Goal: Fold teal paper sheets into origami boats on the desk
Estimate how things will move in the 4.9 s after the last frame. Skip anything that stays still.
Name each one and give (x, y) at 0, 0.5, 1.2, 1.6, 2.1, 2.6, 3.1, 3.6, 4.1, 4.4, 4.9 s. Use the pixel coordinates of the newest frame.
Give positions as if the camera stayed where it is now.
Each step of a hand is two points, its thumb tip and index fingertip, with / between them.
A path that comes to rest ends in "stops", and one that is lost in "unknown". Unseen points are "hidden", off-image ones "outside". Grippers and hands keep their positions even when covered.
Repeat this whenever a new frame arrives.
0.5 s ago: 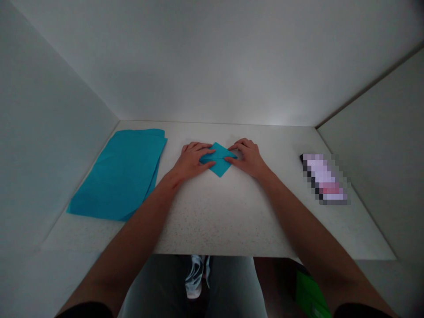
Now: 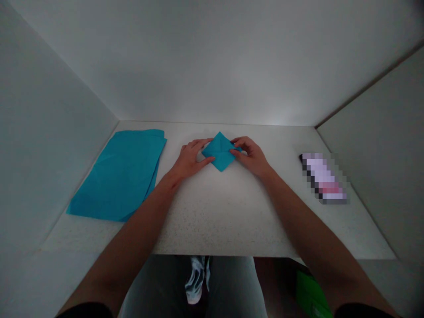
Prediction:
teal origami paper boat: (221, 152) (222, 148) (222, 142) (219, 140) (221, 145) (225, 143) stops
left hand: (212, 158)/(212, 141) (209, 150)/(206, 139) (206, 146)/(208, 141) (206, 145)/(206, 137) (208, 147)/(208, 146) (210, 151)/(213, 145) (210, 151)/(216, 145) (213, 156)/(215, 146) stops
right hand: (231, 152)/(234, 149) (233, 150)/(236, 133) (239, 143)/(236, 135) (233, 149)/(233, 137) (237, 142)/(236, 142) (247, 136)/(239, 130) (241, 138)/(239, 129) (238, 142)/(238, 130) (238, 142)/(242, 128) (240, 139)/(239, 131) (236, 144)/(237, 128)

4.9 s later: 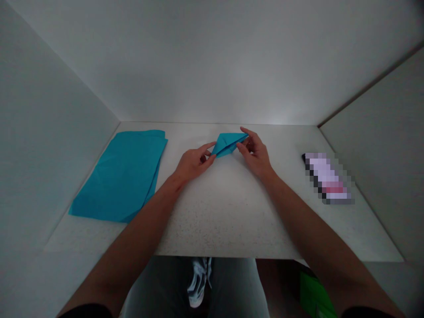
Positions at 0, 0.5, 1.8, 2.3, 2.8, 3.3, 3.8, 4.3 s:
teal origami paper boat: (228, 144) (223, 148) (221, 148) (219, 153) (221, 152) (222, 152) (221, 149) (218, 151)
left hand: (213, 157)/(216, 144) (214, 157)/(213, 139) (218, 154)/(220, 153) (216, 153)/(214, 146) (216, 147)/(213, 157) (214, 144)/(213, 155) (210, 142)/(209, 148) (205, 139)/(206, 144)
right hand: (237, 144)/(239, 128) (230, 155)/(224, 142) (230, 153)/(229, 148) (228, 154)/(231, 158) (231, 151)/(231, 156) (234, 149)/(234, 154) (238, 145)/(237, 136) (237, 145)/(236, 146)

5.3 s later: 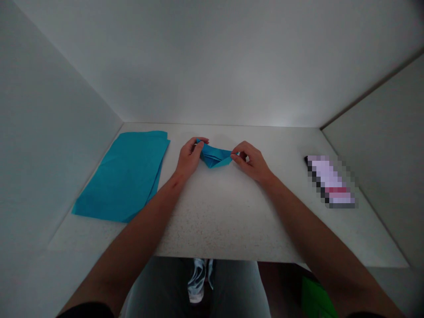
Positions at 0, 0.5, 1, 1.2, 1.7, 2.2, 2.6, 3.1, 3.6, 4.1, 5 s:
teal origami paper boat: (215, 156) (217, 150) (218, 153) (218, 150) (219, 150) (217, 145) (235, 127) (292, 126) (296, 144) stops
left hand: (204, 142)/(207, 142) (205, 141)/(201, 138) (222, 166)/(218, 142) (217, 151)/(214, 141) (213, 146)/(208, 147) (193, 132)/(196, 143) (184, 129)/(192, 136) (185, 130)/(193, 140) (187, 130)/(195, 141) (172, 141)/(167, 135) (153, 183)/(153, 171)
right hand: (231, 157)/(231, 157) (232, 154)/(234, 153) (234, 152)/(237, 151) (234, 151)/(238, 150) (234, 151)/(238, 152) (244, 142)/(238, 151) (266, 132)/(254, 130) (333, 126)/(316, 130) (326, 129)/(322, 132) (247, 150)/(246, 150) (247, 152)/(243, 150)

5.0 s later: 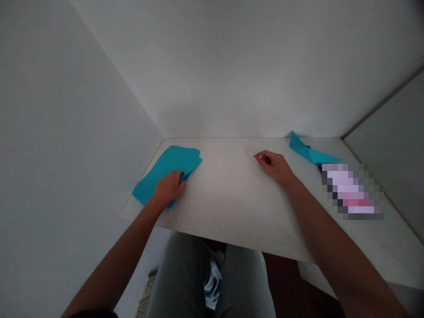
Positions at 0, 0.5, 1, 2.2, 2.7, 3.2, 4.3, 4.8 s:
teal paper sheet: (167, 171) (179, 145) (238, 160) (236, 162) (236, 156) (234, 154) (237, 156) (237, 164)
left hand: (182, 181)/(183, 172) (167, 137)/(170, 138) (218, 148)/(217, 152) (219, 151)/(218, 150) (222, 153)/(219, 150) (215, 146)/(211, 157) (220, 167)/(227, 164) (227, 167)/(228, 162)
right hand: (257, 158)/(255, 158) (256, 157)/(255, 158) (259, 154)/(253, 155) (256, 153)/(255, 148) (256, 153)/(258, 144) (257, 151)/(261, 156) (263, 160)/(258, 158) (255, 163)/(251, 157)

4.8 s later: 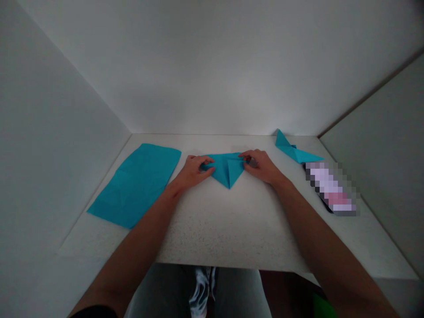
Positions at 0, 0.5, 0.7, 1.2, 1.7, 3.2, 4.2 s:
left hand: (213, 170)/(213, 164) (214, 170)/(214, 166) (214, 171)/(214, 167) (221, 188)/(220, 175) (223, 187)/(219, 164) (216, 177)/(208, 160) (215, 177)/(209, 157)
right hand: (243, 164)/(238, 158) (237, 168)/(233, 163) (237, 169)/(232, 165) (230, 181)/(230, 167) (229, 177)/(232, 158) (229, 177)/(232, 161) (230, 177)/(234, 158)

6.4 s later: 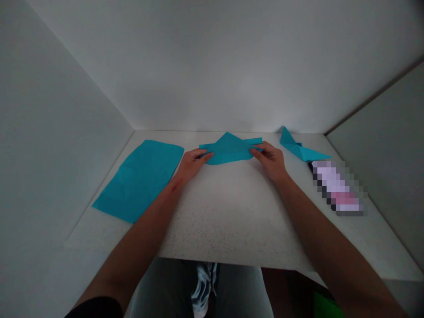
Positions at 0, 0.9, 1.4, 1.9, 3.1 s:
right hand: (250, 151)/(249, 149) (243, 159)/(242, 150) (241, 158)/(240, 159) (248, 151)/(247, 148) (249, 151)/(255, 151)

